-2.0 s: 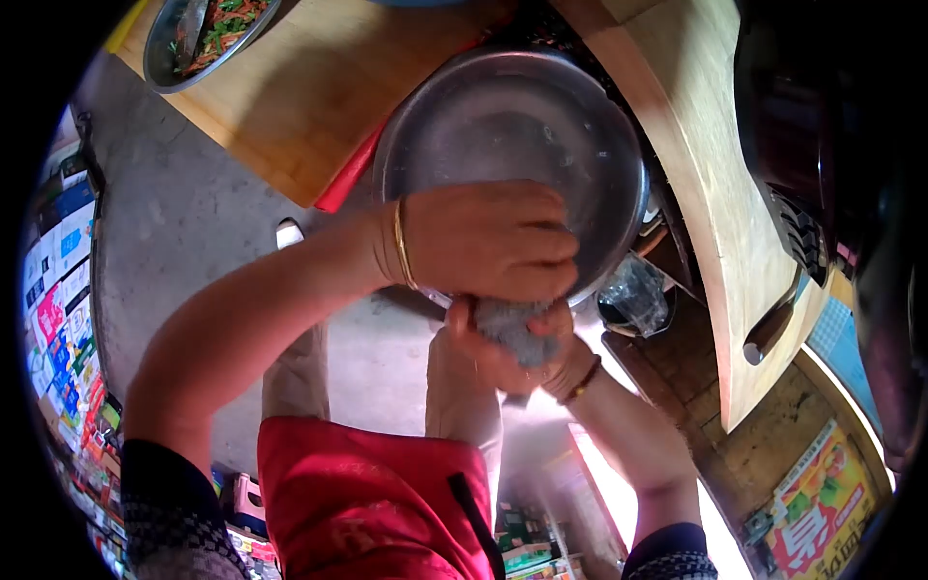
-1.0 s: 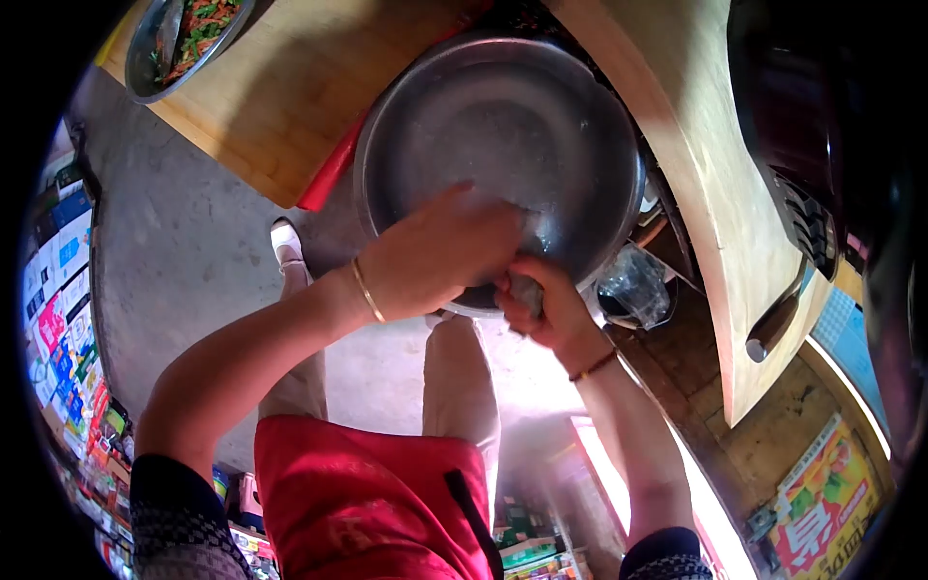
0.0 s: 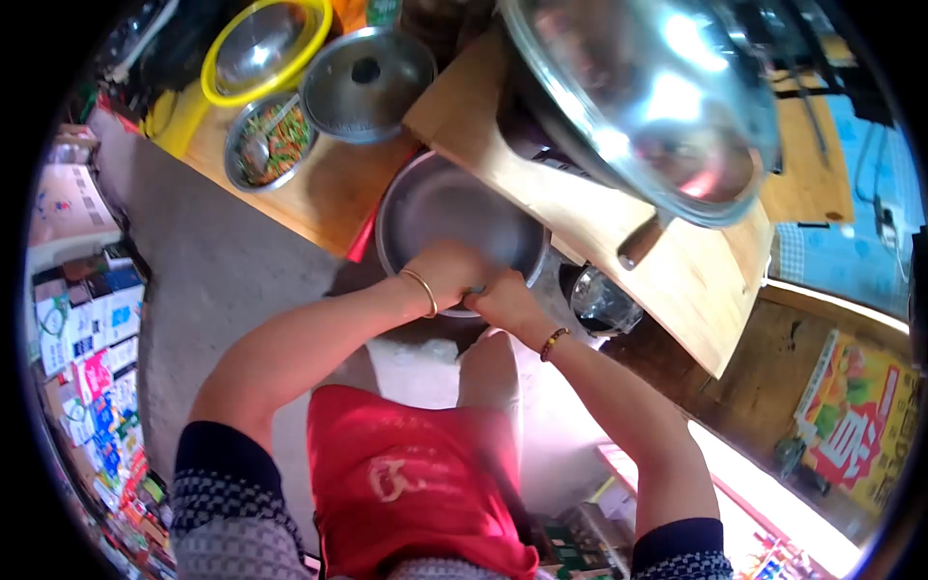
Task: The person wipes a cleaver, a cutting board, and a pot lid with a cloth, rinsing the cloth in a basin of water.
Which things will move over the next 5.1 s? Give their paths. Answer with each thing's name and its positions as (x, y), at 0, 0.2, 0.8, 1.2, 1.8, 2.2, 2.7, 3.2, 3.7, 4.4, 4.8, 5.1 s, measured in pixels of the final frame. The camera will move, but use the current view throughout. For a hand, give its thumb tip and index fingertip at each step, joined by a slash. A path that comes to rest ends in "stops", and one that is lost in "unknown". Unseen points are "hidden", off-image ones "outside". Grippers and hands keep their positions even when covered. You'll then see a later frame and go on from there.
grey cloth: (474, 291) (496, 282) (527, 270) (556, 286) (583, 324) (584, 288) (569, 332) (627, 430) (589, 438) (794, 529) outside (632, 572)
left hand: (479, 279)/(481, 273) (482, 283)/(483, 267) (530, 286)/(514, 262) (540, 328)/(540, 290) (582, 376)/(574, 360) (575, 327)/(553, 290) (549, 267)/(532, 216) (531, 475)/(607, 386) (549, 353)/(588, 307) outside unknown
right hand: (471, 303)/(481, 290) (497, 293)/(504, 278) (547, 287)/(574, 247) (570, 340)/(609, 290) (588, 357)/(615, 296) (582, 322)/(631, 288) (615, 349)/(588, 317) (707, 358)/(690, 352) (735, 419)/(661, 420) (860, 450)/(867, 389) (870, 490)/(877, 394) (806, 493)/(761, 377)

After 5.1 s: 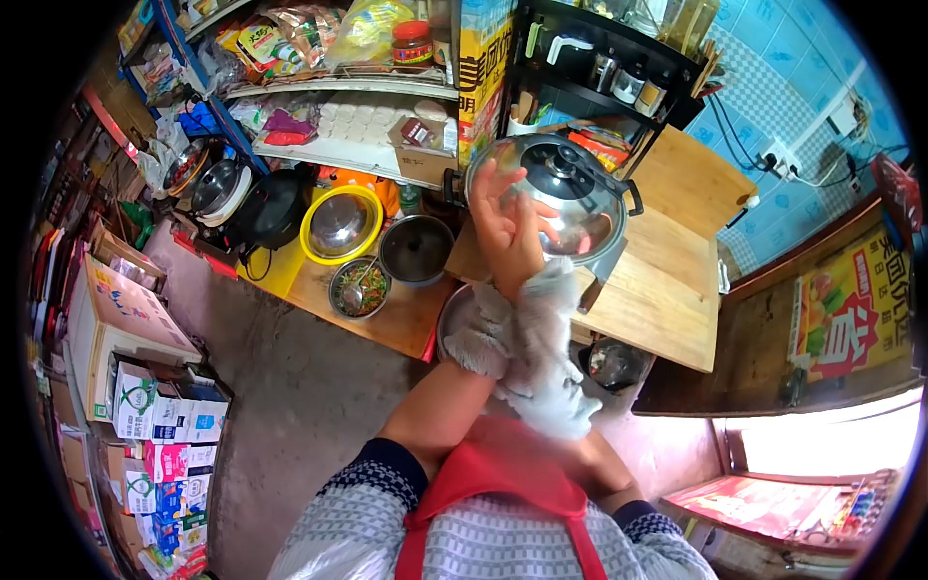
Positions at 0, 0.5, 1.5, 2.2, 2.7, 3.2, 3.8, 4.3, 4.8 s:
grey cloth: (536, 345) (556, 364) (591, 350) (582, 283) (495, 318) (450, 314) (526, 343) (509, 347) (565, 218)
left hand: (529, 193)/(497, 163) (467, 221)/(533, 193) (583, 393)/(572, 306) (516, 380)/(532, 350) (514, 324)/(524, 308) (486, 301)/(484, 281) (522, 348)/(514, 336) (498, 322)/(495, 320) (477, 228)/(460, 217)
right hand: (538, 281)/(521, 273) (529, 306)/(526, 285) (575, 297)/(574, 273) (548, 329)/(530, 301) (480, 336)/(485, 307) (481, 360)/(475, 329) (504, 373)/(495, 352) (565, 339)/(548, 327) (558, 225)/(553, 218)

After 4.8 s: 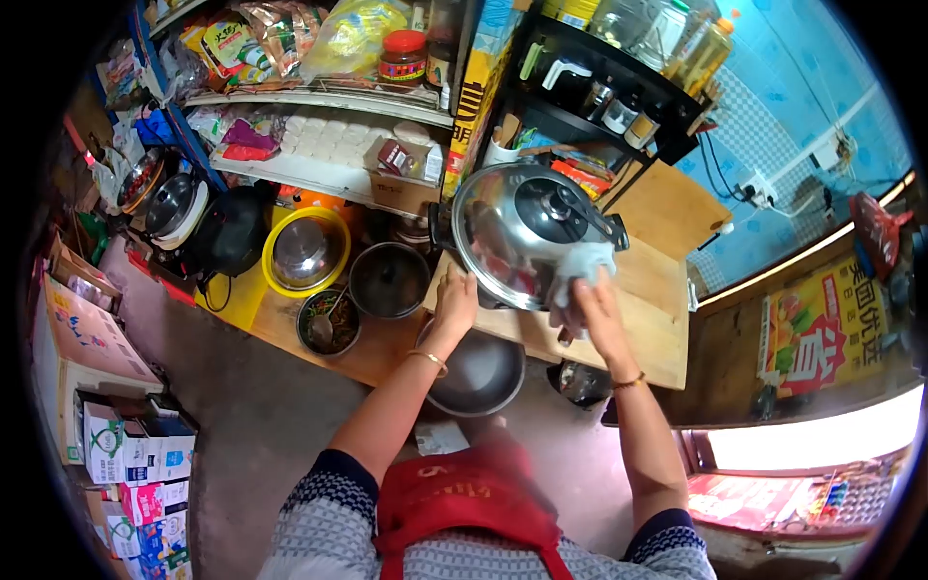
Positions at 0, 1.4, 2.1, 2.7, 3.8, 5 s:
grey cloth: (579, 280) (480, 222) (574, 191) (564, 281) (532, 290) (579, 194)
left hand: (472, 276)/(451, 262) (470, 264)/(458, 249) (478, 254)/(473, 248) (480, 255)/(483, 255) (474, 256)/(478, 261) (467, 261)/(471, 266)
right hand: (573, 289)/(565, 278) (466, 195)/(468, 195) (597, 207)/(597, 215) (536, 324)/(538, 327) (516, 314)/(511, 299) (579, 210)/(571, 184)

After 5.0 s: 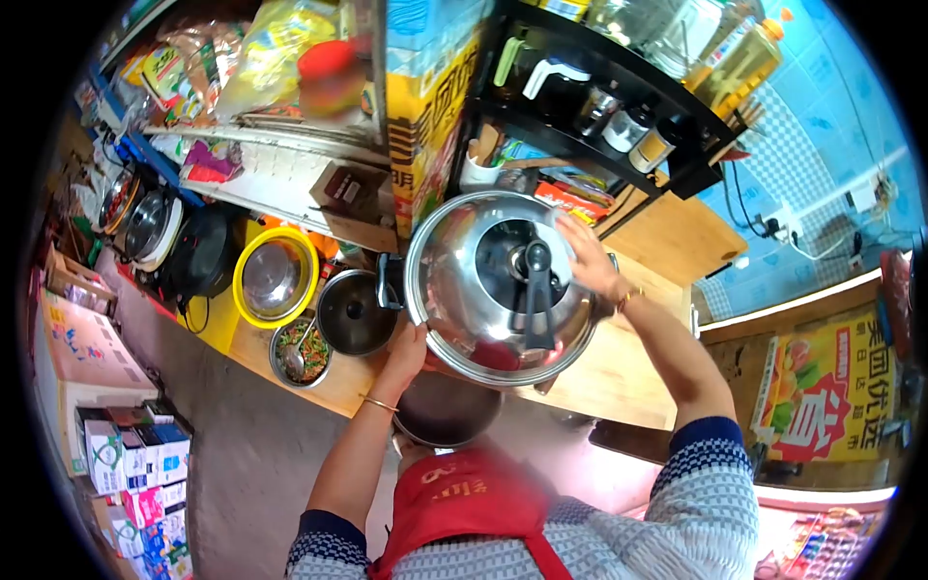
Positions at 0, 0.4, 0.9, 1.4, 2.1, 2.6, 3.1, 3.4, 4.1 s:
grey cloth: (563, 239) (595, 264) (603, 293) (606, 300) (369, 253) (394, 249) (378, 291) (409, 349) (461, 234)
left hand: (421, 323)/(430, 323) (419, 322)/(423, 317) (417, 319)/(424, 317) (422, 318)/(430, 322) (416, 321)/(382, 303) (420, 324)/(395, 295) (372, 337)/(379, 329) (368, 315)/(364, 304) (464, 385)/(460, 374)
right hand: (562, 259)/(553, 226) (599, 249)/(597, 234) (610, 281)/(622, 268) (612, 280)/(618, 272) (386, 275)/(375, 244) (370, 284)/(374, 274) (392, 328)/(379, 303) (420, 374)/(401, 356) (472, 246)/(452, 239)

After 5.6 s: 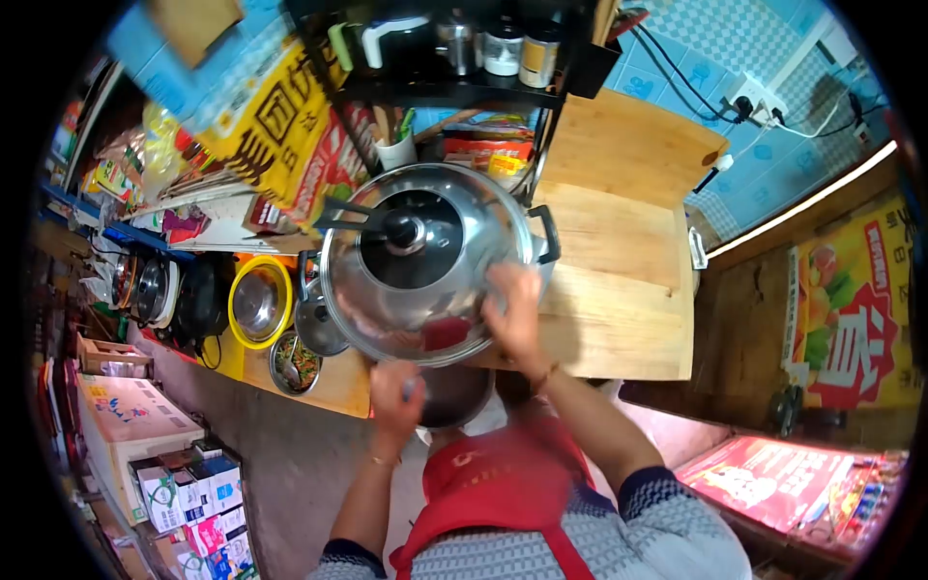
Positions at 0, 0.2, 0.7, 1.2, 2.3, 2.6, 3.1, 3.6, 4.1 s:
grey cloth: (500, 294) (533, 306) (556, 252) (609, 285) (564, 288) (500, 371) (530, 306) (526, 221) (625, 213)
cleaver with wooden handle: (542, 275) (542, 275) (533, 295) (577, 299) (524, 398) (515, 420) (515, 405) (536, 332) (543, 284)
left hand: (428, 381)/(424, 374) (539, 388)/(538, 372) (524, 345)/(508, 328) (558, 368)/(544, 359) (497, 476)/(489, 467) (489, 497)/(481, 488) (496, 484)/(489, 477) (521, 413)/(515, 407) (533, 353)/(517, 343)
right hand: (497, 292)/(499, 266) (542, 336)/(537, 317) (528, 265)/(520, 249) (615, 277)/(605, 270) (530, 293)/(523, 278) (514, 360)/(502, 354) (523, 308)/(514, 291) (533, 230)/(524, 211) (632, 222)/(632, 205)

